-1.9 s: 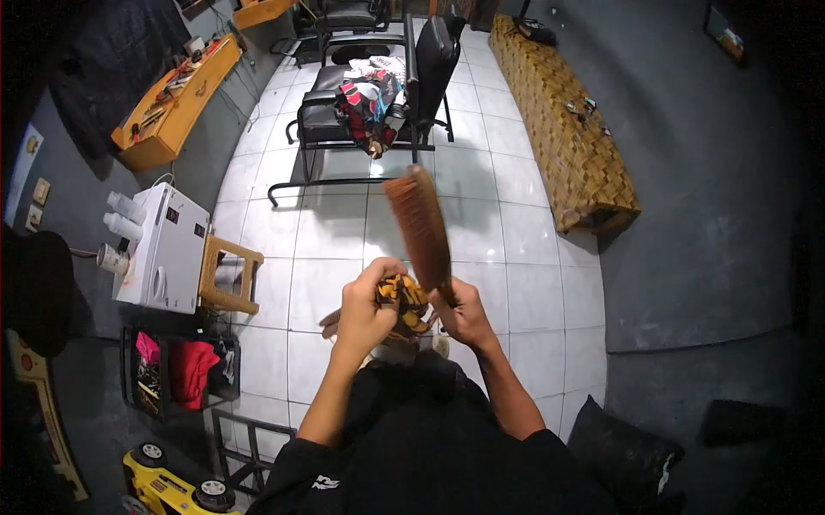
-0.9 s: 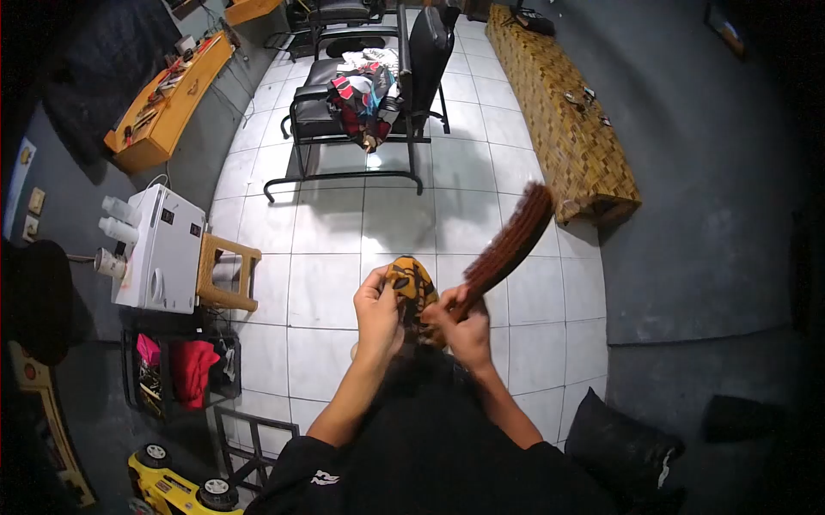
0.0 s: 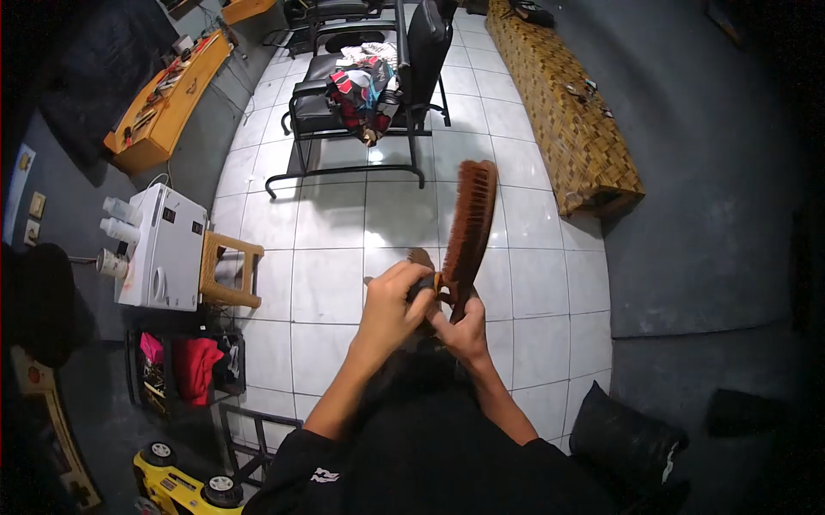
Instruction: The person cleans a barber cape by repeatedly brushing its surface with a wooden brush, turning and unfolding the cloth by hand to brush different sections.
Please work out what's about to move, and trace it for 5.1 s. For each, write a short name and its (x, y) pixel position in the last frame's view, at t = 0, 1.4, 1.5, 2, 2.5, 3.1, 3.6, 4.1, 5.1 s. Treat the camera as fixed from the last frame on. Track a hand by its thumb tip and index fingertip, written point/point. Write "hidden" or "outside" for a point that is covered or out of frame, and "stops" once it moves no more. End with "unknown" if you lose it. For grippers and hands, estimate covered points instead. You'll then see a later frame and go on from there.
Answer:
brown wooden brush: (469, 238) (550, 308) (471, 289) (489, 300) (455, 306) (541, 228) (458, 342) (574, 209) (608, 302)
brown and gold striped barber cape: (423, 294) (403, 248) (397, 266) (405, 349) (407, 288) (392, 298) (397, 298) (379, 286) (382, 273)
left hand: (425, 289)/(429, 276) (320, 304)/(299, 286) (349, 326)/(336, 304) (316, 341)/(320, 329) (335, 358)/(340, 347) (280, 304)/(280, 272) (329, 383)/(336, 374) (261, 289)/(263, 259) (283, 305)/(250, 283)
right hand: (424, 315)/(440, 277) (523, 274)/(522, 265) (503, 307)/(496, 296) (504, 335)/(500, 330) (483, 341)/(484, 339) (520, 274)/(518, 262) (483, 365)/(484, 363) (533, 252)/(539, 238) (551, 291)/(564, 252)

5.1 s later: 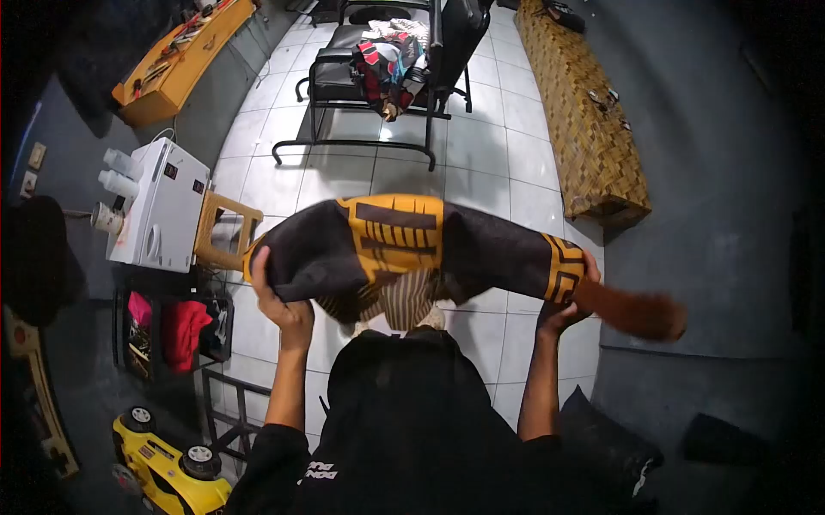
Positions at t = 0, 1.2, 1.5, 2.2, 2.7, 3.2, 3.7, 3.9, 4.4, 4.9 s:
brown wooden brush: (625, 310) (433, 310) (442, 290) (464, 295) (515, 284) (425, 292) (487, 266) (503, 269) (636, 317) (466, 337)
brown and gold striped barber cape: (410, 251) (385, 274) (365, 314) (355, 335) (347, 310) (338, 306) (433, 301) (427, 293) (448, 244) (397, 280)
left hand: (293, 275)/(260, 248) (337, 339)/(339, 330) (307, 322)/(317, 318) (340, 292)/(295, 264) (306, 305)/(290, 268) (396, 332)/(397, 288) (386, 312)/(391, 277) (345, 305)/(351, 272) (319, 205)/(297, 178) (346, 355)/(343, 352)
right hand: (575, 291)/(587, 255) (461, 341)/(462, 333) (455, 331)/(447, 331) (391, 394)/(393, 364) (439, 339)/(460, 316) (390, 359)/(399, 331) (510, 285)/(512, 282) (531, 293)/(528, 283) (597, 251)/(601, 235) (479, 375)/(477, 374)

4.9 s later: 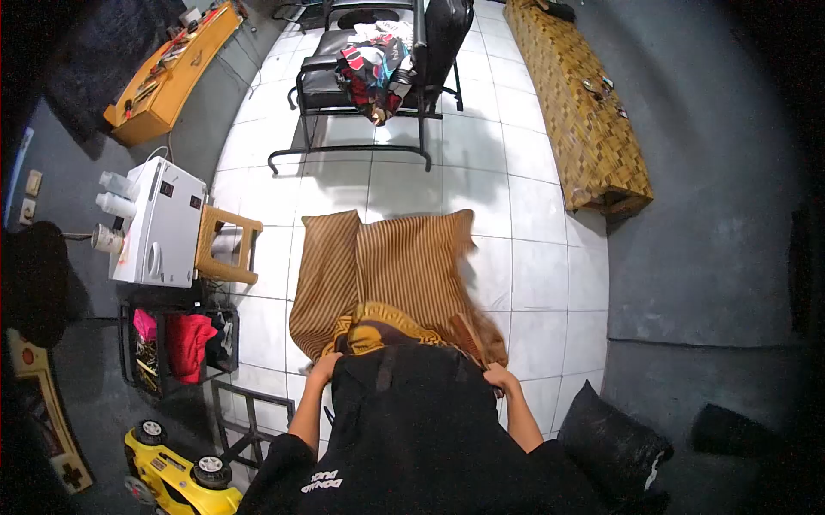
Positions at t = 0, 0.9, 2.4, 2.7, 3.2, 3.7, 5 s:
brown wooden brush: (467, 340) (483, 282) (552, 295) (558, 297) (513, 304) (518, 308) (478, 306)
brown and gold striped barber cape: (393, 286) (405, 276) (402, 325) (395, 319) (398, 326) (396, 301) (385, 314)
left hand: (346, 363)/(343, 360) (345, 328)/(351, 314) (276, 315)/(276, 301) (267, 301)/(259, 289) (322, 318)/(336, 290) (432, 352)/(448, 319) (436, 335)/(438, 306)
right hand: (480, 378)/(479, 377) (502, 328)/(505, 318) (535, 349)/(543, 342) (531, 347)/(543, 337) (491, 353)/(487, 341) (469, 352)/(466, 338) (462, 352)/(462, 343)

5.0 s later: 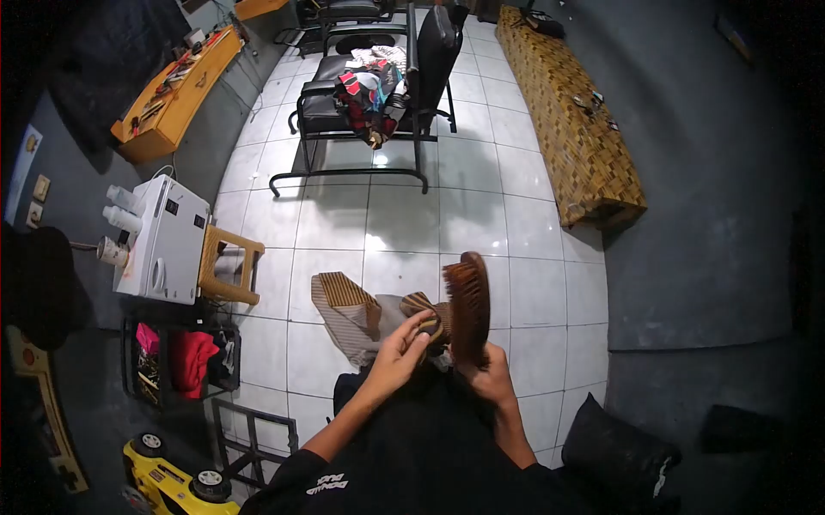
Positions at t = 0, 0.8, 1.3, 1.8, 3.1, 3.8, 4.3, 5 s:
brown wooden brush: (469, 313) (532, 308) (482, 317) (482, 325) (534, 320) (619, 309) (614, 303) (634, 313)
brown and gold striped barber cape: (380, 322) (399, 322) (400, 316) (396, 320) (389, 318) (446, 306) (442, 300) (476, 319)
left hand: (429, 341)/(431, 314) (437, 357)/(435, 340) (438, 350)/(433, 343) (426, 348)/(414, 305) (433, 341)/(438, 334) (381, 321)/(375, 312) (348, 261)/(360, 239) (443, 355)/(432, 329)
right hand: (455, 357)/(455, 349) (476, 343)/(472, 340) (456, 340)/(458, 327) (450, 347)/(451, 334) (463, 329)/(467, 325) (563, 293)/(569, 289) (552, 290)/(557, 287) (556, 297)/(564, 289)

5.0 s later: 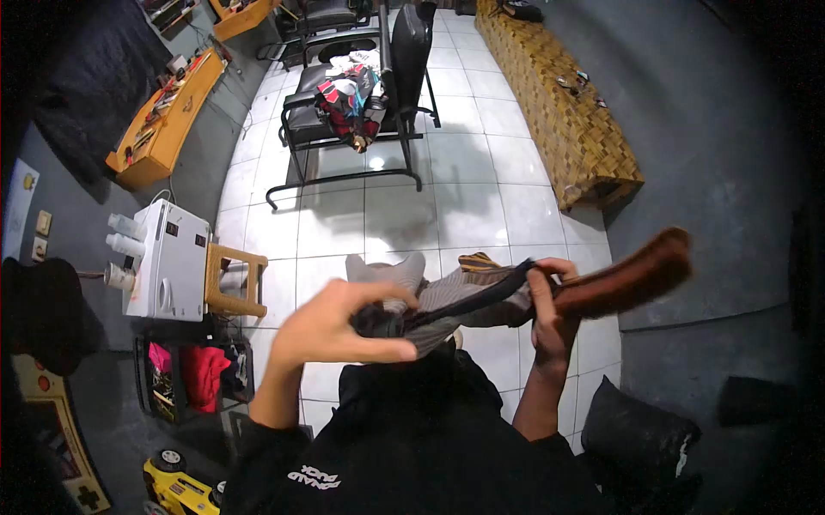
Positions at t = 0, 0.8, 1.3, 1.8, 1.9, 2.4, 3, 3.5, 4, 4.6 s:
brown wooden brush: (619, 283) (532, 259) (480, 312) (461, 319) (456, 321) (415, 350) (427, 391) (432, 419) (517, 394) (473, 360)
brown and gold striped barber cape: (445, 303) (471, 299) (518, 287) (504, 316) (453, 373) (312, 453) outside outside (452, 501) (445, 505)
left hand: (406, 339)/(401, 315) (470, 268)/(478, 281) (474, 253)/(489, 246) (481, 311)/(488, 313) (407, 342)/(424, 330) (292, 434)/(306, 442) (274, 502)/(289, 506) (356, 495)/(368, 499) (442, 490)/(451, 480) (403, 487)/(411, 476)
right hand: (531, 274)/(540, 266) (543, 291)/(507, 289) (498, 325)/(501, 331) (465, 336)/(459, 331) (457, 347)/(462, 342) (410, 408)/(398, 414) (438, 410)/(439, 414) (441, 422)/(444, 415) (499, 446)/(481, 440) (494, 396)/(491, 401)

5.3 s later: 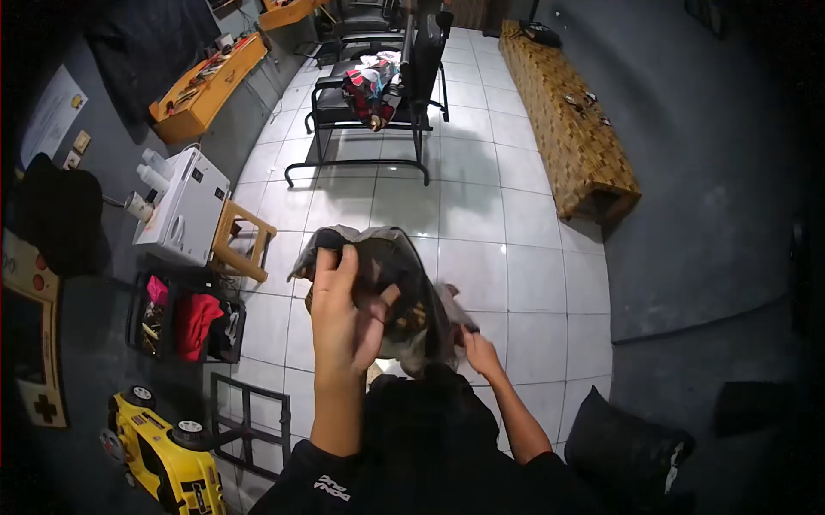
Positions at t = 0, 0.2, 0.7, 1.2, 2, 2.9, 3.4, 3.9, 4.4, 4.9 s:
brown wooden brush: (455, 319) (470, 263) (465, 349) (440, 239) (425, 215) (453, 227) (471, 235) (442, 360) (474, 241) (487, 243)
brown and gold striped barber cape: (400, 296) (409, 281) (391, 300) (429, 295) (413, 267) (389, 258) (403, 258) (386, 255) (400, 284) (404, 298)
left hand: (347, 253)/(350, 235) (362, 248)/(367, 232) (294, 247)/(303, 221) (375, 256)/(383, 230) (357, 234)/(361, 215) (324, 234)/(328, 218) (343, 246)/(336, 225) (316, 245)/(312, 228) (370, 265)/(375, 261) (356, 264)/(360, 267)
right hand: (466, 336)/(464, 339) (470, 311)/(456, 319) (475, 363)/(477, 367) (442, 335)/(433, 318) (441, 330)/(430, 324) (432, 347)/(430, 353) (484, 297)/(469, 315) (456, 363)/(464, 368) (424, 328)/(447, 296) (462, 315)/(462, 307)

